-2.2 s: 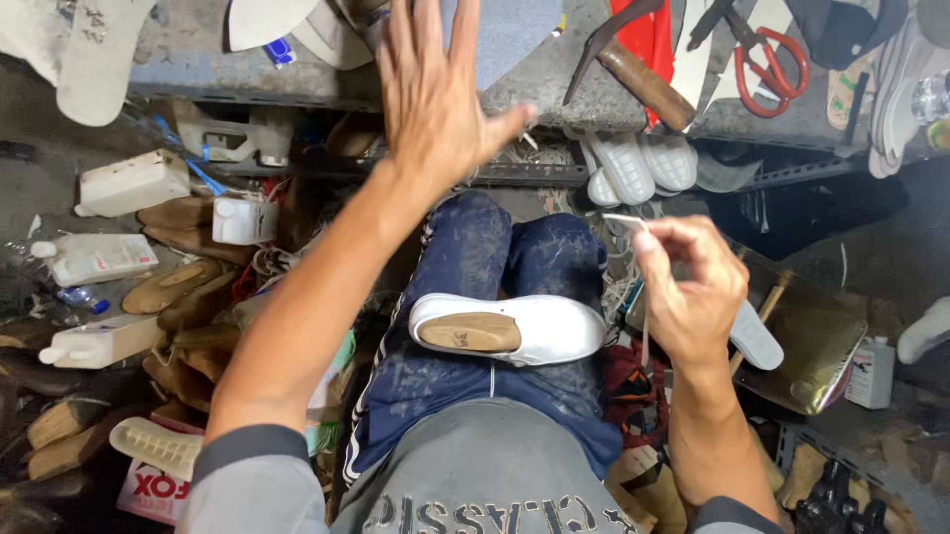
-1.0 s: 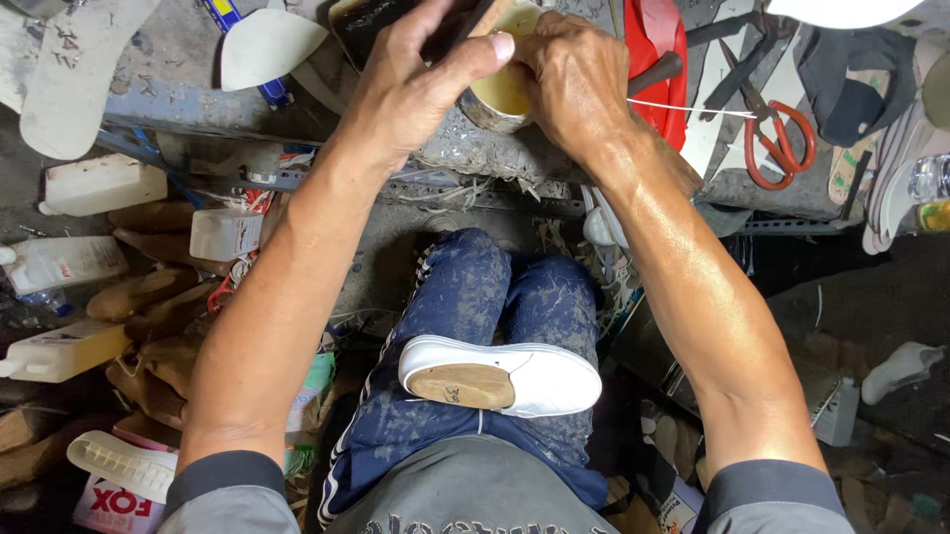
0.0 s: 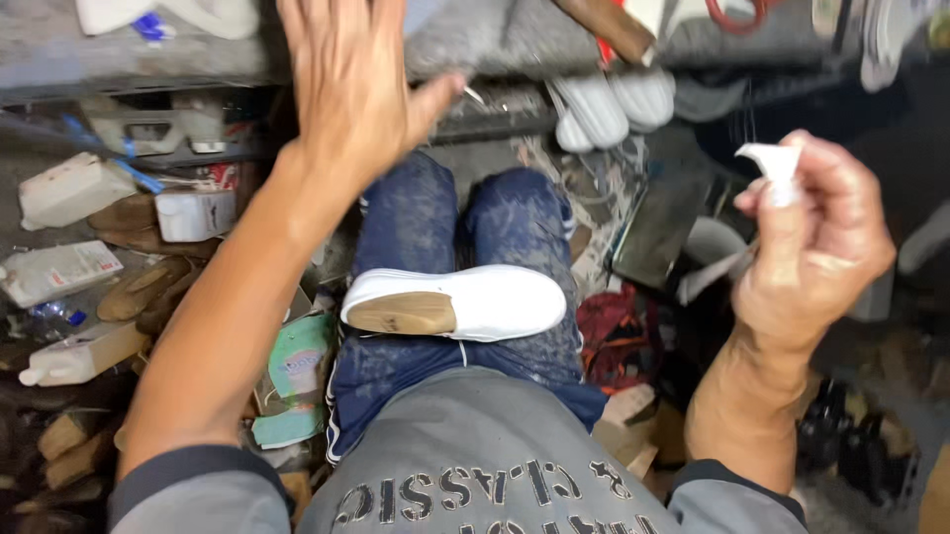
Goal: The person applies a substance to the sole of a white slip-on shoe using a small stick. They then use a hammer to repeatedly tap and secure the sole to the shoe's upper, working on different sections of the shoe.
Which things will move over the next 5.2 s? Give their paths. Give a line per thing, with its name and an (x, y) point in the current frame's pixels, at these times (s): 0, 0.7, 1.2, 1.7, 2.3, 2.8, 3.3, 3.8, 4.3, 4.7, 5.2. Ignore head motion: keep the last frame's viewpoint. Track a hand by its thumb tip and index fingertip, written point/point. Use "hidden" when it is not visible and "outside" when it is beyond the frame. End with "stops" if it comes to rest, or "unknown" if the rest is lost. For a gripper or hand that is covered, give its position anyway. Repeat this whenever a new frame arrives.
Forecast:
white slip-on shoe on a wooden last: (453, 304) (469, 515) outside outside outside outside outside stops
thin white applicator strip: (772, 171) (646, 500) outside outside outside outside outside outside outside outside outside
right hand: (774, 188)/(793, 157) (663, 526)/(660, 498) outside outside outside outside outside outside outside outside outside

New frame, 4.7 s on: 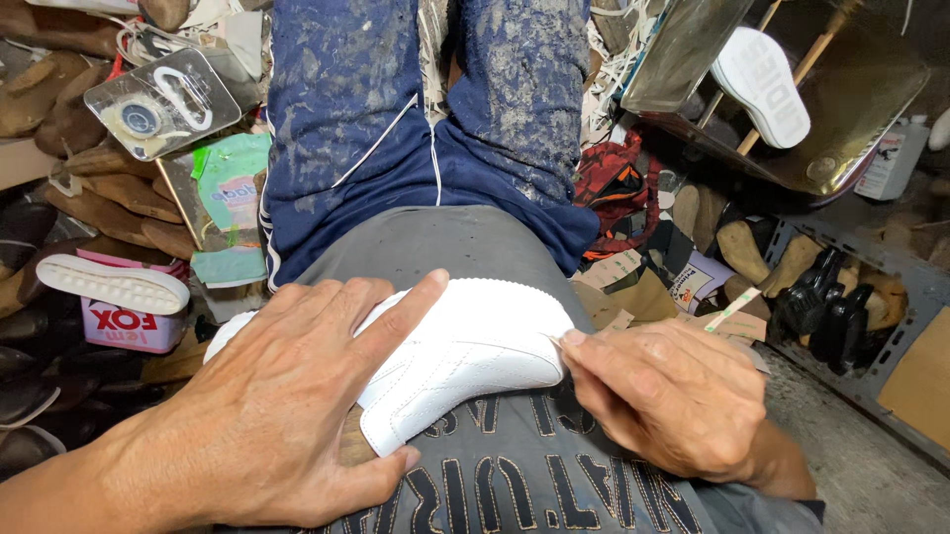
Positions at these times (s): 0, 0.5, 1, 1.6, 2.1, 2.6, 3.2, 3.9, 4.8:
white slip-on shoe on a wooden last: (417, 360) (417, 361) (417, 357) (417, 359) (422, 362) (424, 360) (413, 356) (409, 319) (451, 166)
thin white applicator strip: (561, 341) (601, 341) (584, 347) (565, 341) (567, 347) (552, 344) (574, 384) (725, 160) outside
left hand: (413, 476)/(444, 292) (412, 472)/(440, 288) (411, 469)/(440, 286) (411, 470)/(443, 288) (413, 467)/(447, 289) (416, 468)/(451, 288) (407, 457)/(446, 284) (391, 420)/(400, 240) (439, 240)/(436, 90)
right hand: (572, 369)/(570, 348) (618, 368)/(612, 350) (603, 390)/(600, 365) (582, 369)/(573, 347) (576, 375)/(574, 357) (557, 367)/(553, 346) (591, 385)/(580, 372) (746, 163)/(724, 159) outside

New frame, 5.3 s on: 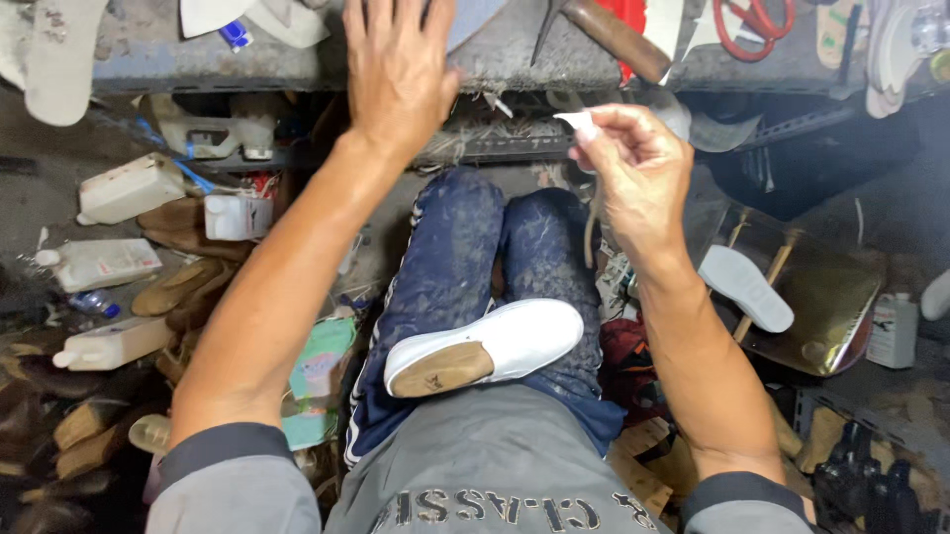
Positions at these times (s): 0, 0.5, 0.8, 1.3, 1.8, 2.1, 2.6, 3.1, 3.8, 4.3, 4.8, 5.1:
flat blue-grey slab lid: (469, 18) (424, 25) (424, 25) (424, 25) (424, 25) (424, 25) (424, 25) (424, 25) (424, 25) outside outside outside
thin white applicator strip: (582, 131) (606, 133) (660, 187) (487, 212) hidden hidden hidden hidden hidden hidden hidden hidden
thin white applicator strip: hidden hidden hidden hidden hidden hidden hidden (655, 254) (592, 253) (569, 155) outside outside
left hand: (464, 75)/outside (538, 181)/(564, 141) (546, 272)/(575, 267) (415, 267)/(423, 267) (322, 319)/(333, 319) (322, 329)/(330, 337) (319, 331)/(331, 333) (367, 268)/(343, 234) (570, 243)/(578, 231) (482, 46)/outside outside outside
right hand: (582, 134)/(587, 126) (648, 70)/(649, 44) (745, 104)/(751, 81) (640, 301)/(630, 288) (587, 313)/(579, 304) (554, 298)/(567, 271) (569, 312)/(561, 294) (647, 243)/(643, 237) (607, 259)/(594, 245) (580, 161)/(577, 153) outside outside

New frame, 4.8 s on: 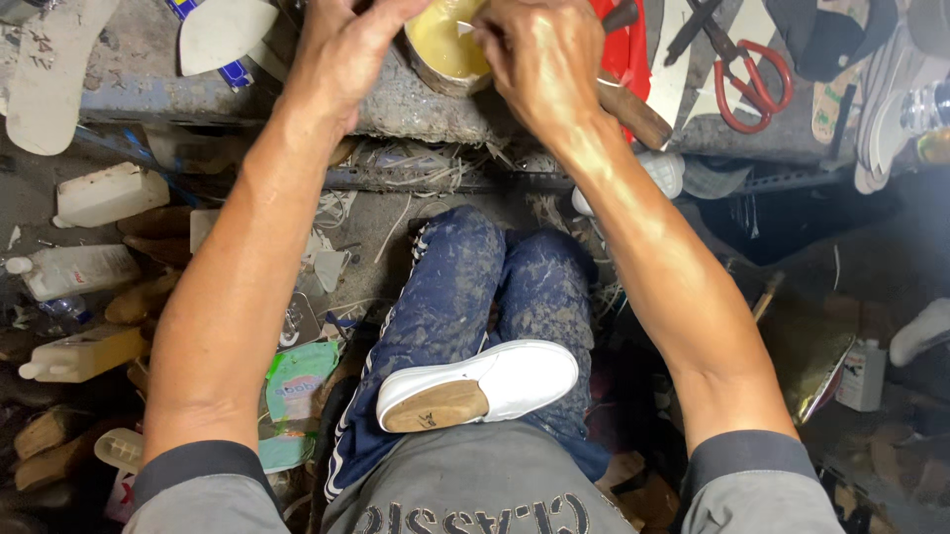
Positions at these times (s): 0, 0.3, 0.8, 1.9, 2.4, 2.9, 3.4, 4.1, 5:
white slip-on shoe on a wooden last: (477, 386) (477, 386) (477, 386) (477, 386) (477, 386) (477, 386) (453, 528) outside outside
flat blue-grey slab lid: (420, 18) (382, 0) (381, 7) (372, 16) (434, 64) hidden hidden hidden hidden
thin white applicator strip: (469, 28) (586, 67) (454, 12) hidden hidden (718, 344) (637, 498) outside outside
left hand: (426, 1)/outside (421, 6)/outside (423, 23)/(375, 39) (418, 46)/outside (472, 74)/outside unknown
right hand: (494, 41)/(488, 43) (485, 40)/(487, 47) (488, 24)/(490, 31) (487, 8)/(482, 7) (561, 106)/(558, 107) (719, 354)/(728, 344) (652, 523)/(653, 504) outside outside

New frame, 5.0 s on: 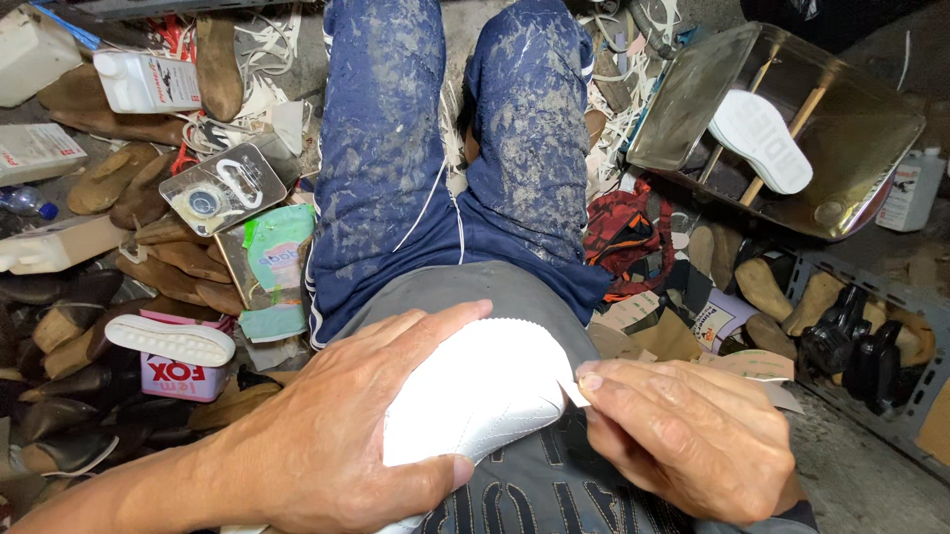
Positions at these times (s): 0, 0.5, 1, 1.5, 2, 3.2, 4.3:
white slip-on shoe on a wooden last: (438, 420) (436, 420) (437, 420) (436, 420) (439, 419) (438, 421) (418, 418)
thin white applicator strip: (574, 392) (627, 385) (573, 391) (587, 394) (558, 382) (554, 383) (691, 221)
left hand: (460, 481)/(482, 315) (461, 480)/(484, 313) (461, 477)/(485, 313) (460, 480)/(487, 313) (463, 477)/(487, 311) (461, 477)/(484, 308) (448, 458)/(479, 298)
right hand: (590, 417)/(592, 393) (649, 410)/(647, 387) (595, 420)/(592, 393) (604, 411)/(607, 391) (579, 399)/(576, 379) (573, 399)/(567, 384) (703, 230)/(700, 236)

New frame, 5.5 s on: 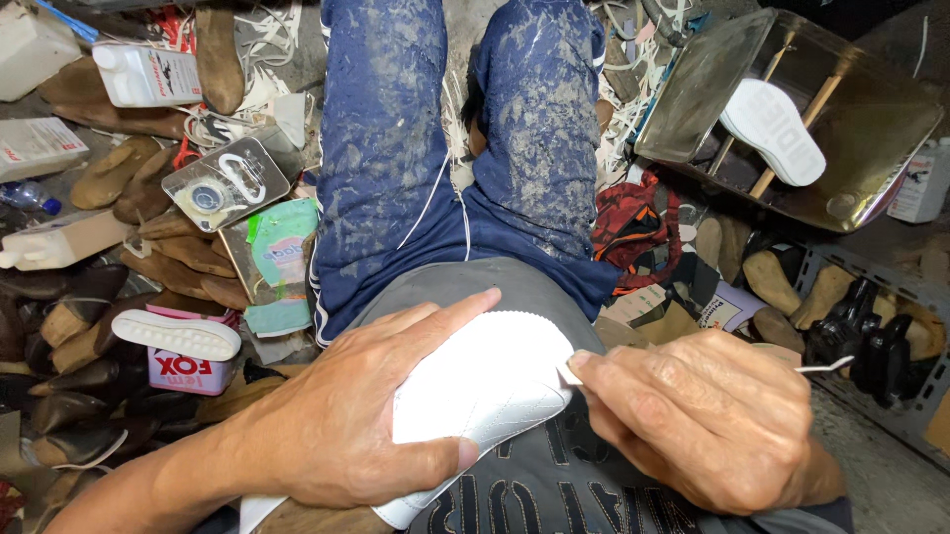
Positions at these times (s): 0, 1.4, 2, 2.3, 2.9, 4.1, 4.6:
white slip-on shoe on a wooden last: (438, 418) (428, 420) (343, 308) (350, 291) (342, 264) (360, 218) (330, 223)
left hand: (469, 460)/(490, 299) (463, 454)/(490, 291) (326, 333)/(303, 148) (291, 287)/(317, 167) (235, 215)/(327, 171) (275, 175)/(360, 163) (240, 197)/(327, 171)
right hand: (591, 400)/(582, 372) (622, 496)/(619, 412) (622, 184)/(604, 191) (605, 184)/(614, 182) (593, 195)/(578, 198) outside outside

